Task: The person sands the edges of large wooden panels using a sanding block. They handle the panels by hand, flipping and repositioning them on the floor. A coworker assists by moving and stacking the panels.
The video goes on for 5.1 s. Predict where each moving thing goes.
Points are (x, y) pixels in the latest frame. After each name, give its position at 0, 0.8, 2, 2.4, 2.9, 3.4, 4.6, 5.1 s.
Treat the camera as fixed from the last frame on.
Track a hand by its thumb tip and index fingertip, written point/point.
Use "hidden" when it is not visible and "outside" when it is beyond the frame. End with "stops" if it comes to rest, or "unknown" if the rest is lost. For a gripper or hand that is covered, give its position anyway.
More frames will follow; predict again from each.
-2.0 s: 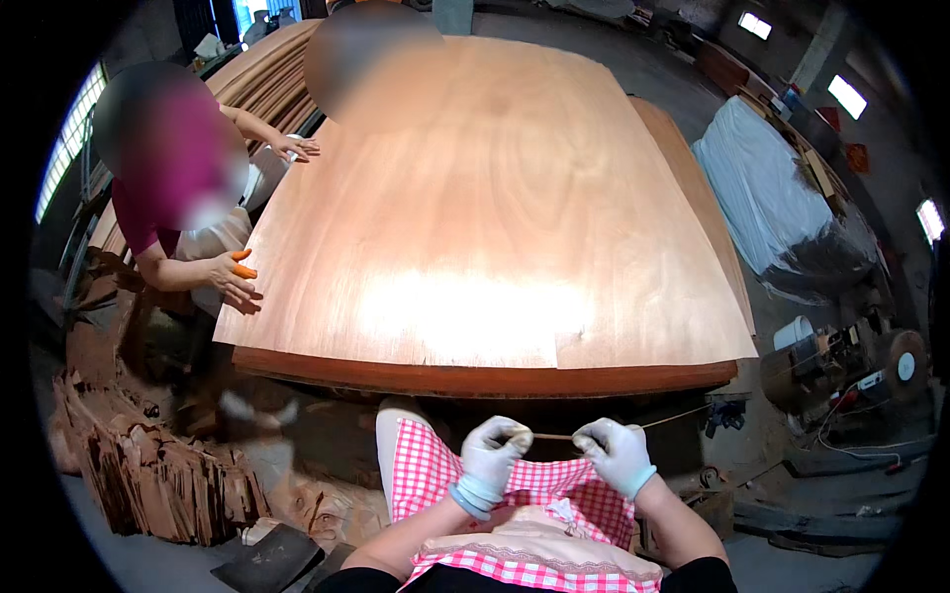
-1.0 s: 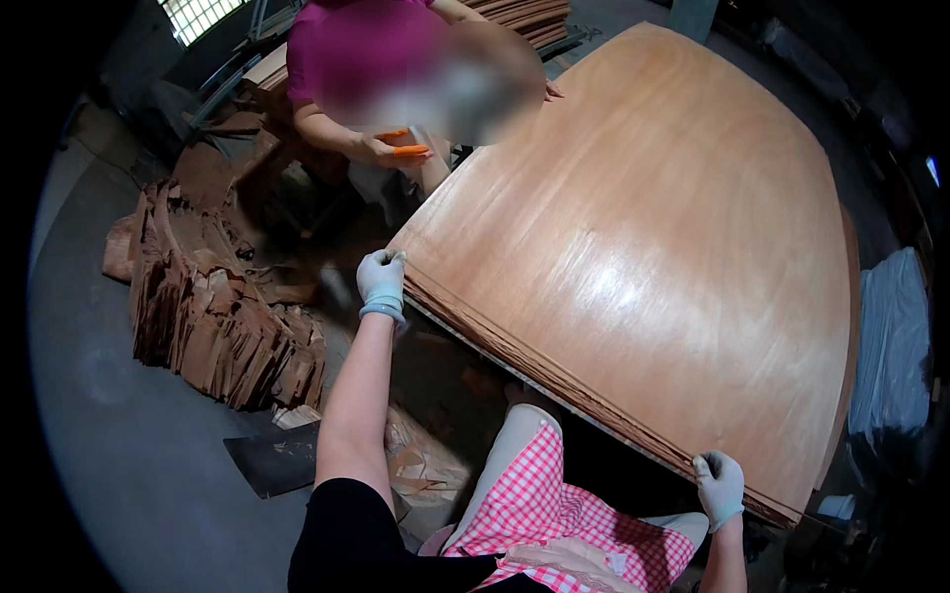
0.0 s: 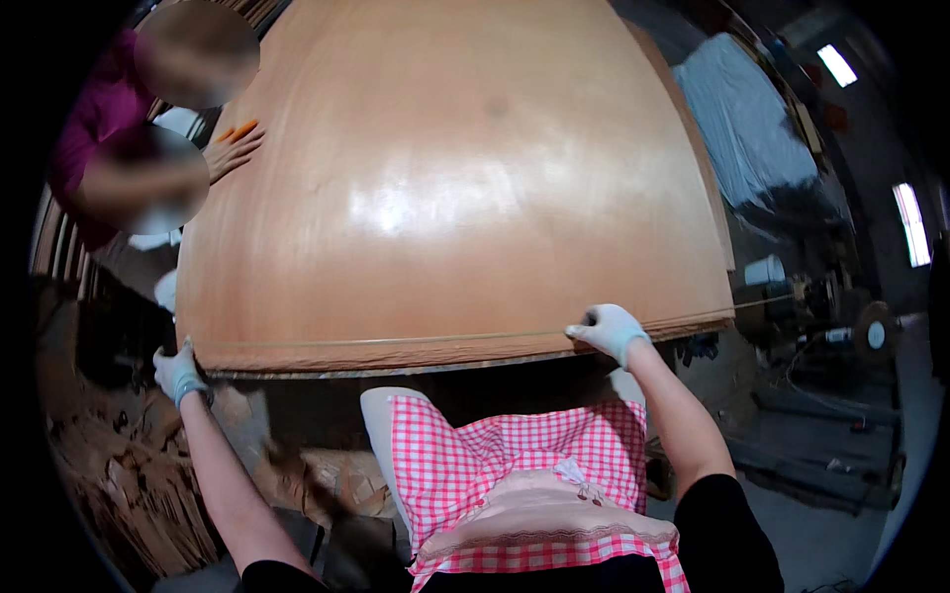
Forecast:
thin brown veneer tape: (401, 339) (643, 329) (656, 327) (650, 287) (536, 278) (540, 268) (551, 261) (540, 266)
left hand: (185, 341)/(159, 349) (508, 334)/(488, 276) (507, 315)/(494, 296) (487, 279)/(471, 247) (506, 272)/(493, 244) (506, 258)/(489, 230) (499, 256)/(492, 233) (500, 254)/(497, 233)
right hand: (571, 332)/(589, 331) (666, 327)/(661, 322) (553, 325)/(546, 323) (536, 285)/(525, 253) (553, 281)/(548, 276) (563, 270)/(565, 275) (587, 275)/(587, 254) (570, 256)/(568, 263)

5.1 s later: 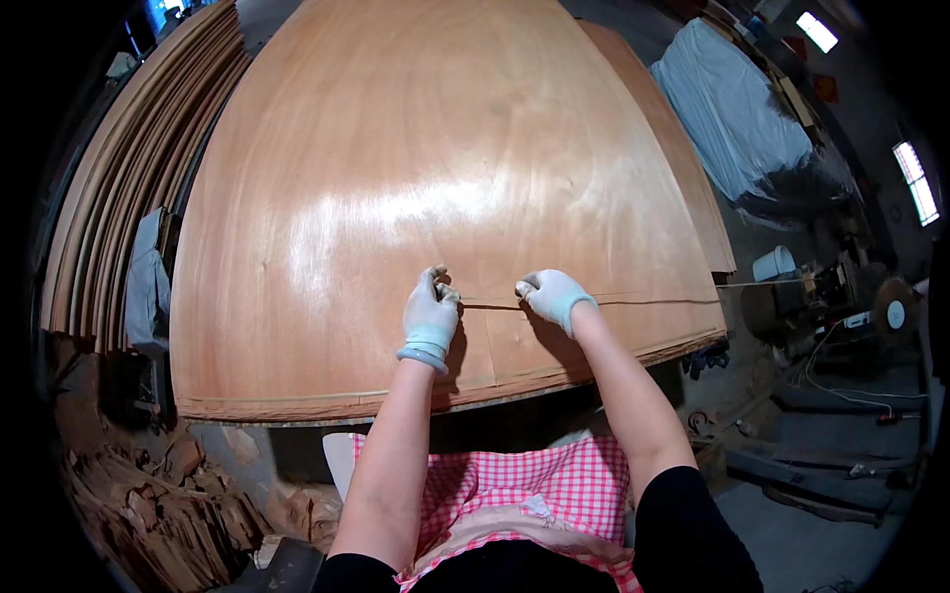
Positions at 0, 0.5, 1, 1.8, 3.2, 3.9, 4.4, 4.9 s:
thin brown veneer tape: (491, 299) (487, 299) (489, 298) (493, 299) (699, 409) (730, 355) (744, 331) (744, 331)
left hand: (448, 293)/(444, 272) (447, 296)/(441, 276) (451, 295)/(441, 272) (490, 316)/(456, 293) (474, 318)/(460, 278) (489, 348)/(467, 311) (529, 400)/(532, 355) (549, 378)/(533, 335)
right hand: (520, 286)/(523, 292) (511, 296)/(519, 301) (510, 296)/(520, 300) (513, 294)/(522, 300) (622, 442)/(617, 445) (698, 333)/(691, 344) (672, 356)/(673, 331) (678, 313)/(700, 293)

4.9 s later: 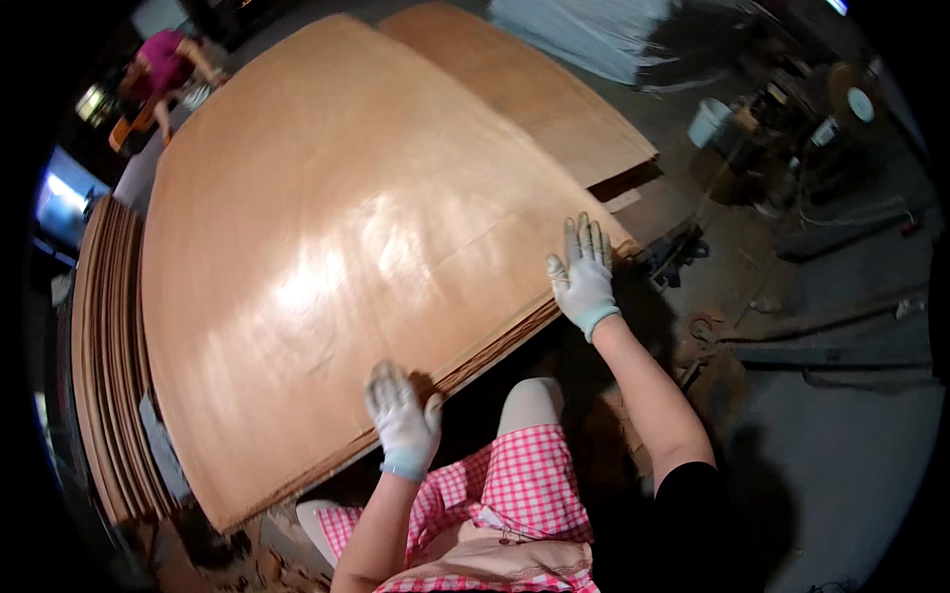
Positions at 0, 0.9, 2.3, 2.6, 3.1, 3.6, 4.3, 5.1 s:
left hand: (435, 397)/(396, 367) (304, 438)/(275, 433) (235, 500)/(224, 501) (261, 459)/(235, 457) (268, 466)/(246, 456) (259, 474)/(239, 464) (257, 478)/(238, 469) (280, 448)/(257, 438)
right hand: (552, 257)/(571, 218) (349, 392)/(334, 350) (390, 388)/(370, 354) (374, 397)/(361, 361) (396, 352)/(397, 315) (492, 418)/(502, 412) (500, 406)/(503, 394) (445, 445)/(437, 428)

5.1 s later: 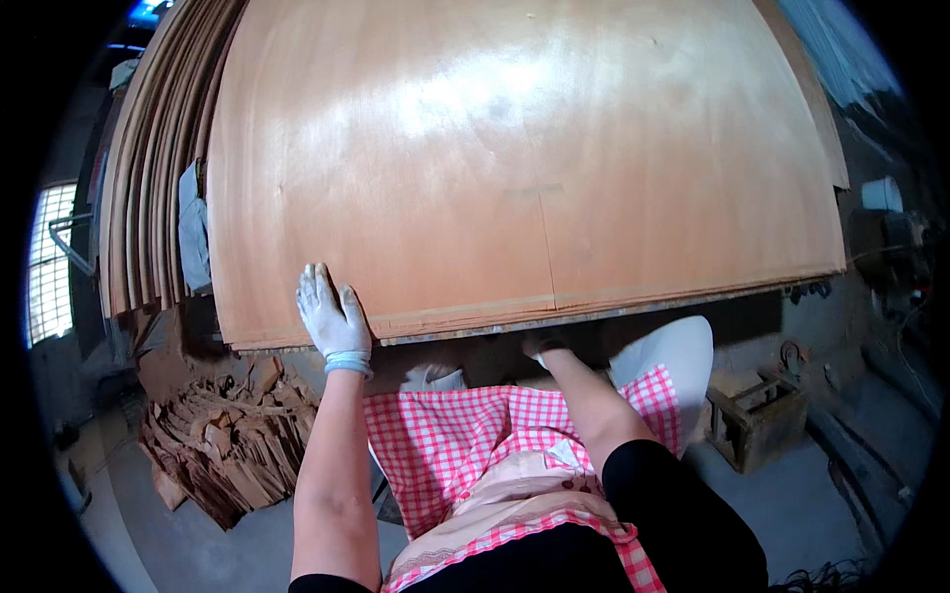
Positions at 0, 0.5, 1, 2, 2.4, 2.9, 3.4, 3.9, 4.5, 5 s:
green spray bottle: hidden hidden hidden hidden hidden hidden hidden hidden (788, 376) (841, 405)
left hand: (350, 281)/(321, 258) (363, 273)/(335, 252) (370, 271)/(342, 249) (337, 261)/(314, 243) (337, 308)/(313, 285) (504, 272)/(482, 221) (555, 289)/(544, 235) (553, 295)/(550, 235) (752, 402)/(788, 329) (822, 416)/(840, 391)
right hand: (526, 331)/(525, 307) (544, 355)/(542, 345) (556, 372)/(557, 366) (589, 344)/(593, 328) (578, 340)/(583, 319) (650, 271)/(652, 260) (662, 251)/(663, 244) (659, 256)/(657, 251) (788, 387)/(790, 364) (849, 416)/(858, 400)

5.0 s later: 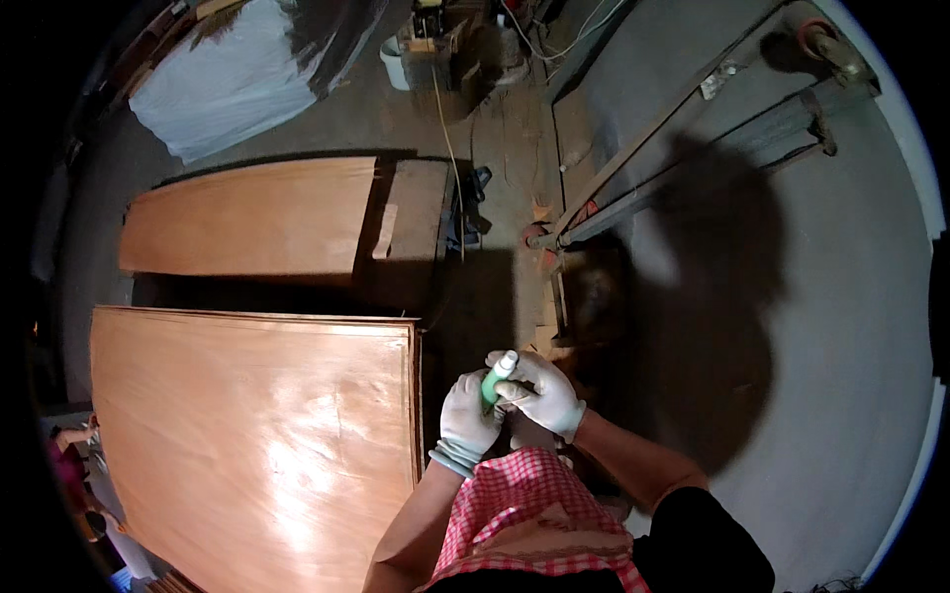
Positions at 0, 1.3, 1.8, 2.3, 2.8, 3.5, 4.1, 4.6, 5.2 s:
green spray bottle: (494, 384) (653, 388) (647, 399) (642, 385) (649, 388) (648, 392) (647, 422) (655, 392) (703, 359)
left hand: (505, 399)/(487, 373) (647, 429)/(638, 394) (607, 438)/(588, 412) (617, 459)/(610, 448) (623, 457)/(616, 450) (611, 458)/(602, 452) (485, 511)/(473, 499) (502, 501)/(508, 473) (689, 407)/(668, 370)
right hand: (500, 387)/(494, 360) (675, 351)/(686, 327) (635, 348)/(635, 330) (630, 334)/(633, 319) (639, 336)/(642, 322) (649, 334)/(654, 323) (650, 365)/(655, 347) (662, 335)/(654, 338) (737, 329)/(731, 305)

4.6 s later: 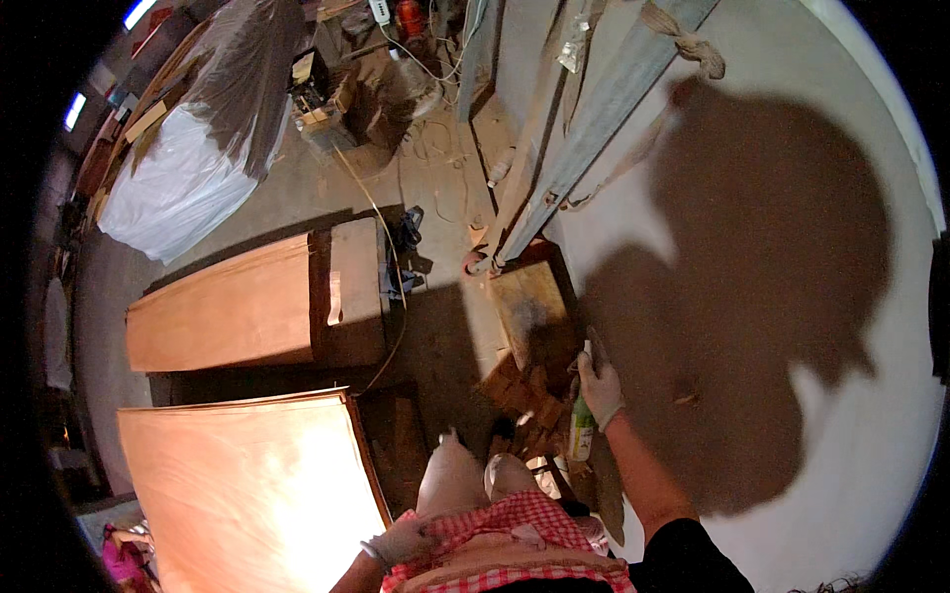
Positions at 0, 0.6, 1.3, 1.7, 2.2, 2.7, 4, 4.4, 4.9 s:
green spray bottle: (582, 415) (593, 391) (563, 399) (563, 394) (572, 403) (547, 396) hidden hidden hidden
left hand: (435, 537)/(441, 512) (591, 443)/(571, 400) (561, 452)/(549, 415) (566, 454)/(556, 421) (574, 456)/(567, 422) (481, 475)/(475, 437) (351, 478)/(330, 472) (357, 475)/(334, 467) (395, 522)/(374, 521)
right hand: (575, 356)/(576, 355) (619, 356)/(615, 323) (552, 346)/(560, 326) (548, 338)/(554, 323) (561, 354)/(571, 340) (532, 354)/(540, 334) (407, 438)/(409, 434) (365, 393)/(363, 382) (355, 399)/(354, 379)

